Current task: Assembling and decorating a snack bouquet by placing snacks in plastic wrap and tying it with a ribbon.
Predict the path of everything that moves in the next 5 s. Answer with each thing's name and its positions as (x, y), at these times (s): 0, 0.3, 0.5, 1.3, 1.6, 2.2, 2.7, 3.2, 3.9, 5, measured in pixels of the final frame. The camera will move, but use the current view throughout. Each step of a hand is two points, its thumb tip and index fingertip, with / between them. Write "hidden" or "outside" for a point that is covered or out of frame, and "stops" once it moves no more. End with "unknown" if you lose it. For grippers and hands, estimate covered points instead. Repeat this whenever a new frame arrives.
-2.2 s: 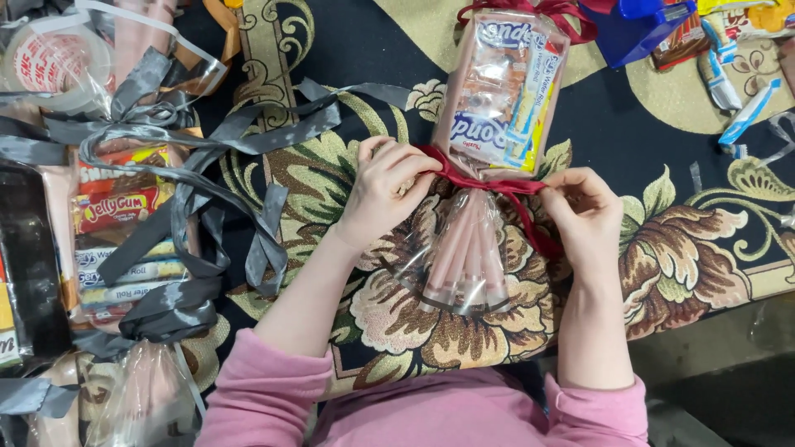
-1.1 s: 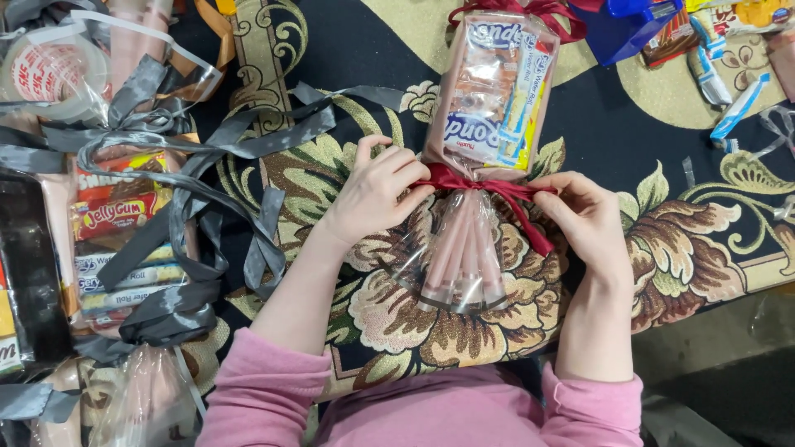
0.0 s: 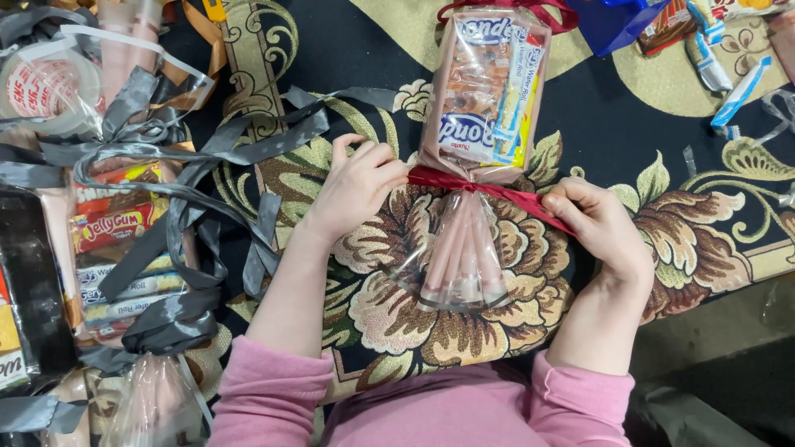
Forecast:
cellophane-wrapped snack bouquet: (483, 114) (483, 114) (483, 114) (483, 114) (483, 114) (494, 128) (468, 163) (472, 173) stops
red satin ribbon: (475, 186) (477, 186) (480, 187) (469, 193) (471, 191) (477, 272) stops
left hand: (409, 178)/(403, 182) (427, 184)/(430, 160) (446, 182)/(441, 177) (464, 267)/(485, 245) (463, 319)/(455, 325) (425, 101)/(433, 106) (402, 76)/(420, 71) (399, 56)/(426, 76) (421, 83)/(414, 88) (403, 60)/(438, 85)
right hand: (547, 200)/(553, 220) (534, 220)/(541, 221) (526, 240)/(538, 241) (477, 292)/(472, 285) (534, 232)/(531, 233) (539, 91)/(546, 79) (519, 90)/(506, 58) (517, 78)/(498, 71) (519, 79)/(507, 84) (520, 66)/(510, 74)

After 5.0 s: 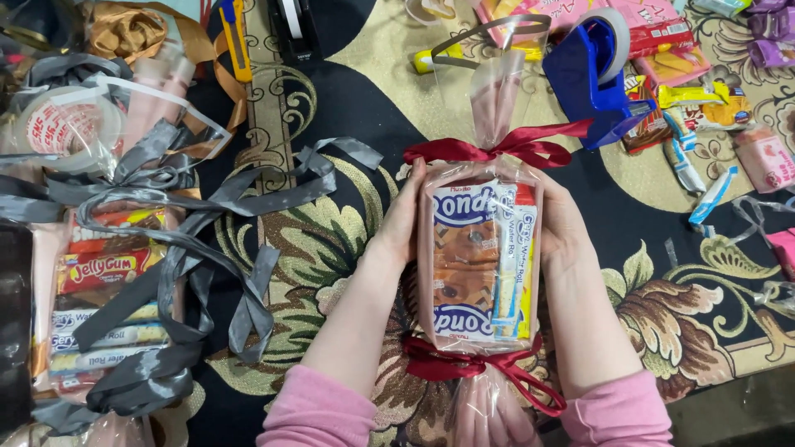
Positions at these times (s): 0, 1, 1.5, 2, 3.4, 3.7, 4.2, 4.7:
red satin ribbon: (492, 150) (475, 158) (472, 164) (470, 176) (462, 167) (460, 171) (460, 173) (470, 175)
left hand: (421, 155)/(447, 176) (421, 165)/(410, 166) (436, 173)/(445, 170) (436, 175)/(440, 188) (392, 178)/(395, 165) (384, 181)/(384, 163) (392, 183)/(389, 157) (458, 209)/(453, 189)
right hand: (521, 168)/(511, 172) (541, 162)/(527, 170) (510, 167)/(497, 172) (498, 170)/(496, 187) (515, 174)/(522, 155) (522, 181)/(529, 154) (523, 178)/(527, 147) (528, 148)/(526, 130)

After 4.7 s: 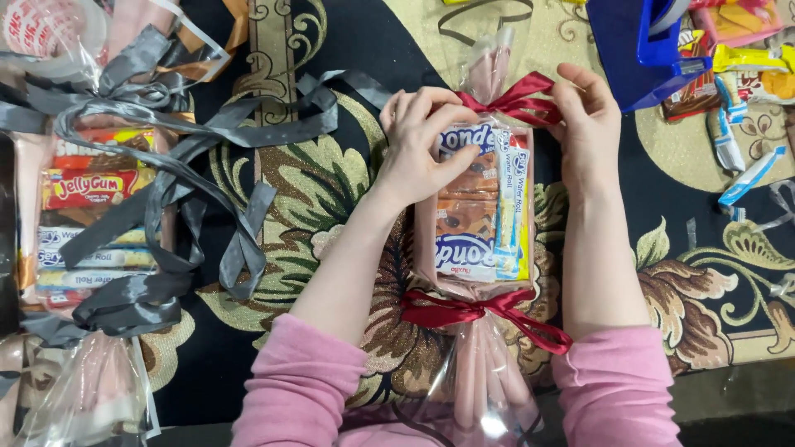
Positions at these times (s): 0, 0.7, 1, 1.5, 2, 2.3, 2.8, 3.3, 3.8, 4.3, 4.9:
cellophane-wrapped snack bouquet: (477, 209) (481, 204) (480, 207) (479, 208) (469, 190) (466, 199) (471, 195) stops
red satin ribbon: (482, 309) (482, 309) (482, 309) (482, 309) (482, 309) (482, 309) (493, 303) (492, 291) (487, 290) stops
red satin ribbon: (494, 106) (475, 92) (474, 85) (510, 92) (481, 108) stops
left hand: (476, 147)/(473, 124) (426, 103)/(428, 103) (456, 126)/(454, 116) (457, 120)/(454, 119) (421, 146)/(401, 164) (426, 220)/(412, 189) (459, 304)/(445, 300) (447, 284)/(449, 276) (435, 307)/(410, 282) (418, 302)/(415, 276) (416, 304)/(424, 290)
right hand: (561, 89)/(562, 70) (483, 76)/(484, 69) (478, 75)/(485, 76) (541, 24)/outside (537, 238)/(532, 236) (526, 226)/(524, 217) (526, 289)/(533, 269) (548, 291)/(535, 280) (556, 285)/(539, 272) (530, 299)/(520, 292) (547, 297)/(547, 292)

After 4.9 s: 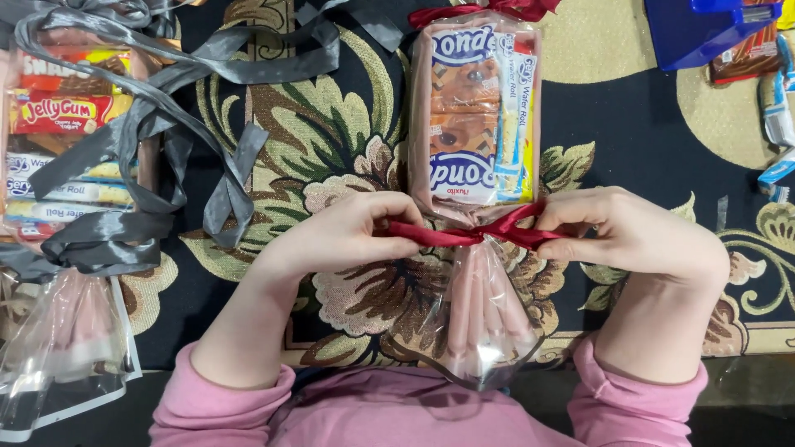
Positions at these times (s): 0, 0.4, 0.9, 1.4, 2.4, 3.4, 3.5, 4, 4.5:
left hand: (406, 250)/(417, 238) (391, 244)/(411, 234) (397, 240)/(401, 245) (392, 241)/(394, 245) (465, 262)/(441, 258) (482, 332)/(507, 316) (480, 329)/(496, 313) (456, 214)/(482, 200) (469, 275)/(494, 257)
right hand: (548, 256)/(549, 251) (560, 242)/(543, 229) (562, 240)/(565, 250) (561, 245)/(561, 255) (537, 316)/(573, 307) (500, 302)/(478, 275) (504, 293)/(497, 285) (490, 345)/(476, 337) (534, 201)/(541, 152)

